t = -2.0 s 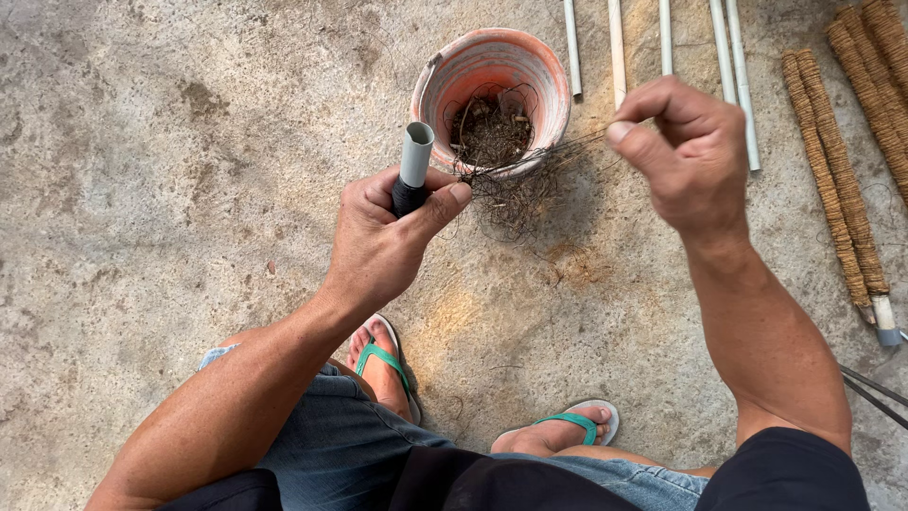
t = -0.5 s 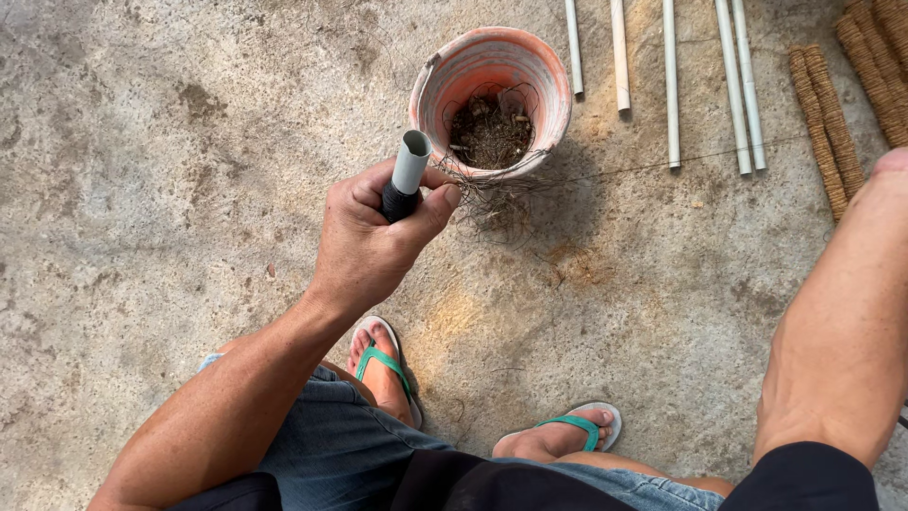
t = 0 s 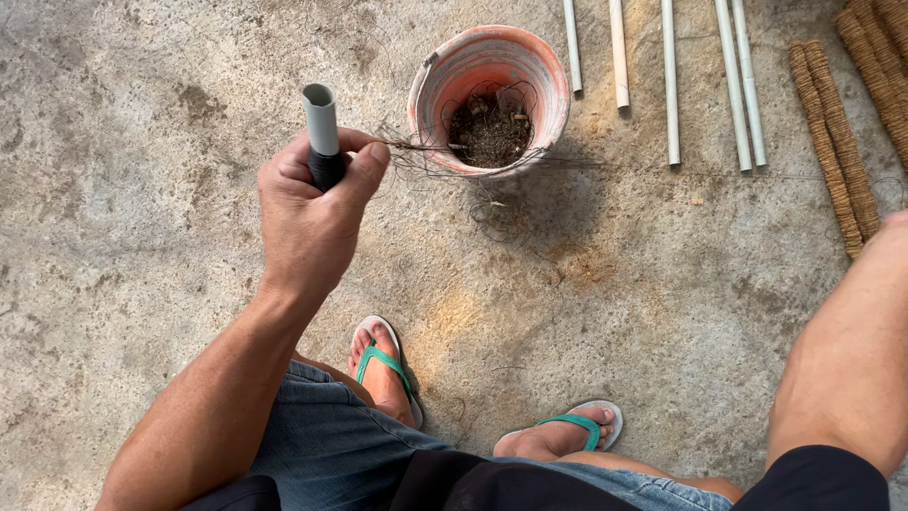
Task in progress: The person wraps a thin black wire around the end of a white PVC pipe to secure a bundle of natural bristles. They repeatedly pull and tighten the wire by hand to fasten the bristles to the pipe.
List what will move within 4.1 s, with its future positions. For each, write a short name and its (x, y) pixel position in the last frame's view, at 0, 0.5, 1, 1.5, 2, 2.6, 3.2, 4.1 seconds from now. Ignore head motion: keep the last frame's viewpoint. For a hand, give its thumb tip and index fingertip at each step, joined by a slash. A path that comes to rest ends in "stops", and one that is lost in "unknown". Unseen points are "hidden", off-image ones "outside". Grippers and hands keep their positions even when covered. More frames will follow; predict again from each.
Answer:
short white PVC pipe wound with black wire: (324, 139) (218, 114) (202, 116) (298, 142) (282, 139) (354, 182) (446, 198) (436, 182)
tangled thin black wire: (423, 153) (341, 133) (385, 157) (403, 177) (438, 198) (520, 182) (493, 217) (499, 205)
left hand: (379, 150)/(380, 159) (288, 120)/(289, 128) (266, 121)/(267, 132) (365, 149)/(365, 146) (349, 149)/(342, 119) (376, 192)/(371, 185) (477, 241)/(484, 217) (474, 217)/(477, 217)

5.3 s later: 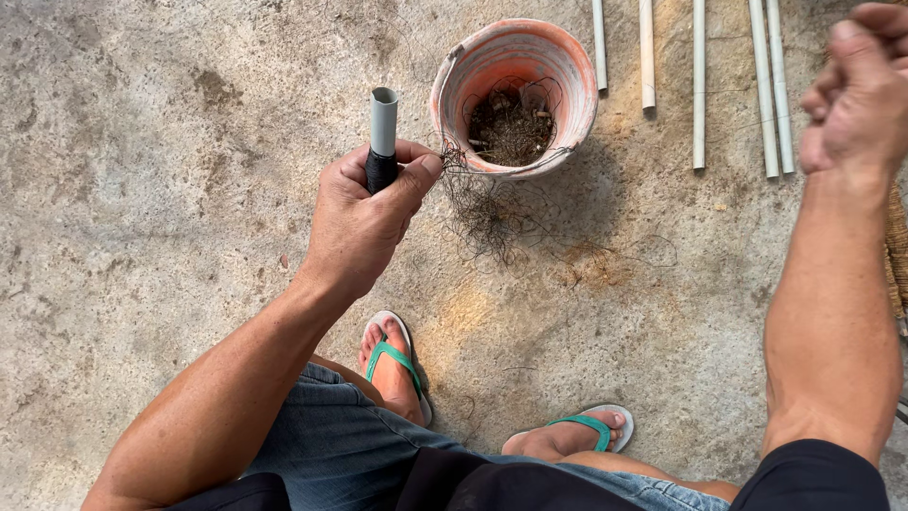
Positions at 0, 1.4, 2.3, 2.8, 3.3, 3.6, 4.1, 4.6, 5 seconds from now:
short white PVC pipe wound with black wire: (382, 142) (393, 158) (405, 163) (408, 165) (373, 134) (353, 128) (370, 107) (367, 95) (326, 95)
tangled thin black wire: (460, 170) (469, 182) (476, 187) (480, 189) (441, 149) (419, 141) (442, 143) (442, 133) (447, 150)
left hand: (433, 166)/(438, 172) (445, 181)/(447, 188) (455, 187)/(459, 194) (458, 190)/(461, 196) (419, 158)/(421, 168) (403, 152)/(408, 157) (422, 134)/(427, 135) (422, 127)/(429, 130) (375, 113)/(379, 98)
right hand: (836, 41)/(851, 28) outside/(573, 10) (490, 199)/(491, 154) (491, 157)/(476, 156) (589, 50)/(574, 66) (615, 28)/(607, 42) (476, 145)/(462, 85) (445, 166)/(435, 123) (487, 143)/(478, 143)

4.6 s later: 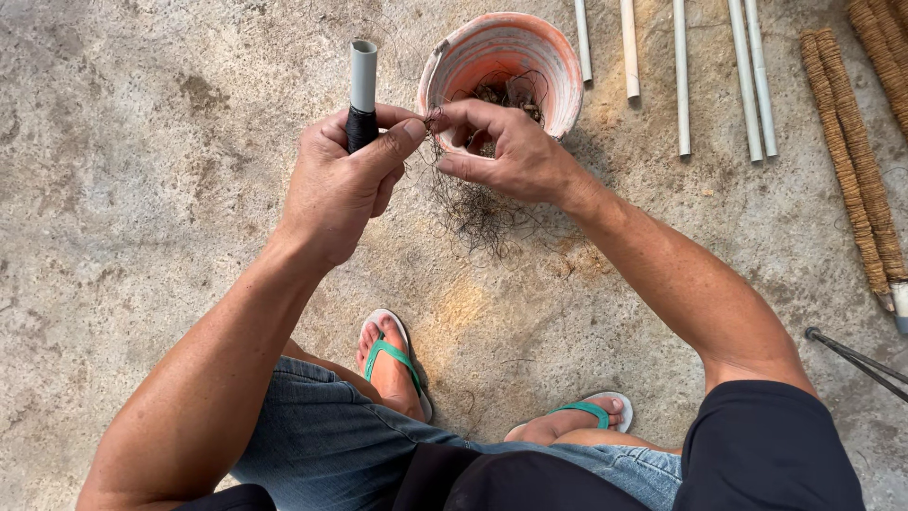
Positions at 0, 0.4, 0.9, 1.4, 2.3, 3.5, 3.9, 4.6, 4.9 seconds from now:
short white PVC pipe wound with black wire: (362, 99) (323, 100) (418, 140) (433, 148) (432, 155) (431, 160) stops
tangled thin black wire: (436, 135) (441, 152) (470, 170) (477, 173) (479, 181) (476, 185) stops
left hand: (415, 129)/(423, 132) (370, 117)/(374, 102) (452, 159)/(449, 148) (471, 185)/(472, 180) (470, 192)/(464, 187) (461, 194)/(457, 198) stops
right hand: (440, 168)/(430, 126) (481, 144)/(472, 145) (494, 159)/(482, 130) (499, 168)/(506, 140) (498, 157)/(494, 158) (529, 114)/(516, 117) (611, 37)/(611, 49) (765, 40)/(766, 50) (824, 83)/(827, 75)

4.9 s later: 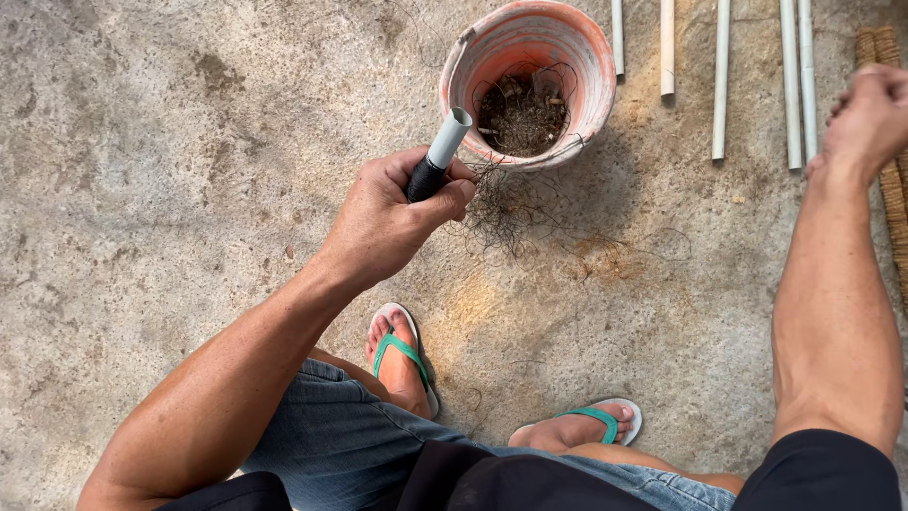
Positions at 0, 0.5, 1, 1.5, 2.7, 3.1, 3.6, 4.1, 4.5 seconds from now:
short white PVC pipe wound with black wire: (438, 156) (463, 170) (463, 170) (464, 163) (464, 163) (464, 167) stops
tangled thin black wire: (488, 182) (509, 196) (509, 185) (503, 182) (503, 186) stops
left hand: (469, 192)/(469, 188) (487, 209)/(490, 199) (494, 204)/(493, 193) (491, 200)/(489, 194) (487, 198)/(486, 195) (487, 201)/(484, 197) (489, 205)/(487, 204) (486, 203)/(484, 205) (482, 204)/(479, 210)
right hand: (864, 73)/(868, 64) (545, 197)/(523, 159) (519, 195)/(519, 177) (511, 209)/(509, 182) (576, 110)/(568, 122) (539, 138)/(527, 119) (516, 181)/(504, 174) (567, 113)/(554, 118) (635, 37)/(623, 44)

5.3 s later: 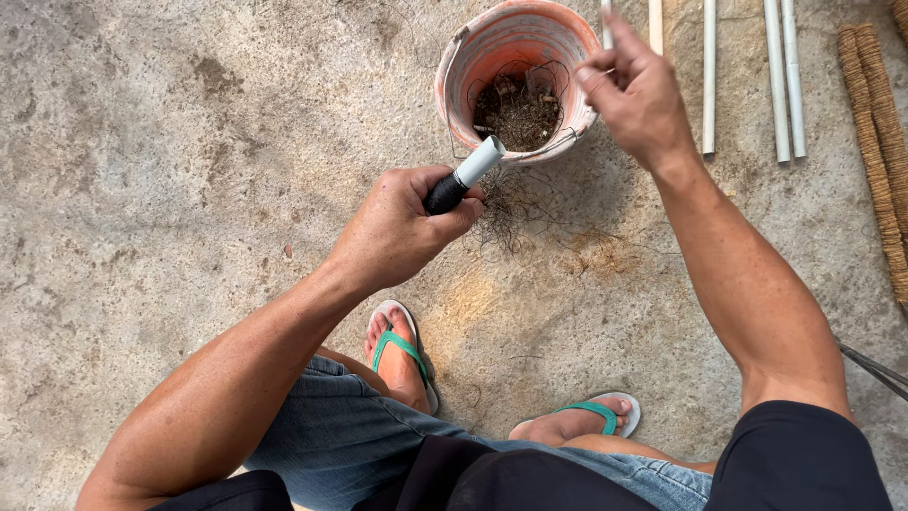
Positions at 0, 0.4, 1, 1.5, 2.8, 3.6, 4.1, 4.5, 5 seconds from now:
right hand: (588, 72)/(608, 18) (505, 179)/(484, 171) (512, 166)/(503, 167) (594, 53)/(584, 67) (598, 44)/(589, 65) (507, 204)/(494, 195) (515, 178)/(506, 177) (541, 131)/(530, 137) (507, 191)/(488, 171)

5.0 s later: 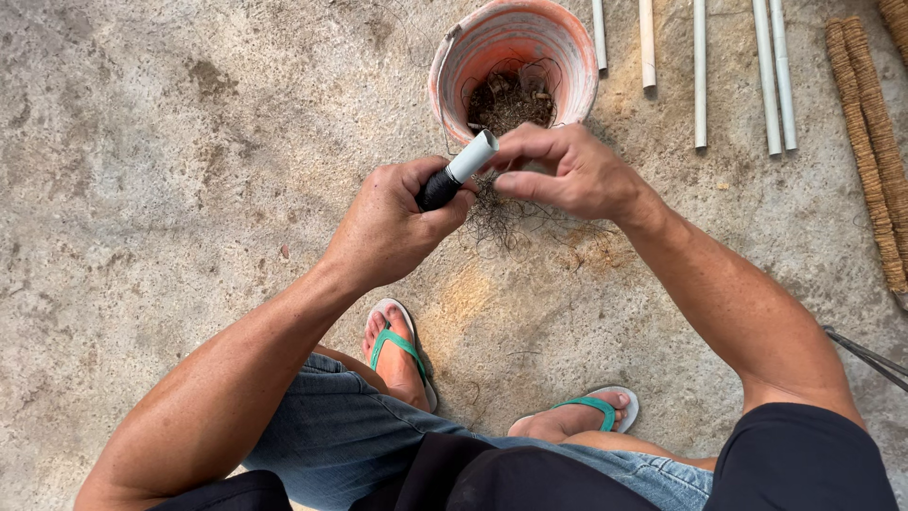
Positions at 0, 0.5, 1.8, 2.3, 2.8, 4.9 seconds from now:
short white PVC pipe wound with black wire: (457, 170) (449, 161) (414, 145) (377, 137) (405, 145) (288, 121)
tangled thin black wire: (488, 192) (485, 183) (468, 181) (462, 188) (464, 208) (425, 212)
left hand: (471, 199)/(465, 202) (461, 191)/(458, 194) (432, 170)/(434, 167) (404, 161)/(406, 165) (435, 173)/(435, 169) (307, 145)/(302, 143)
right hand: (502, 190)/(483, 171) (530, 149)/(519, 148) (905, 35)/(893, 47) unknown

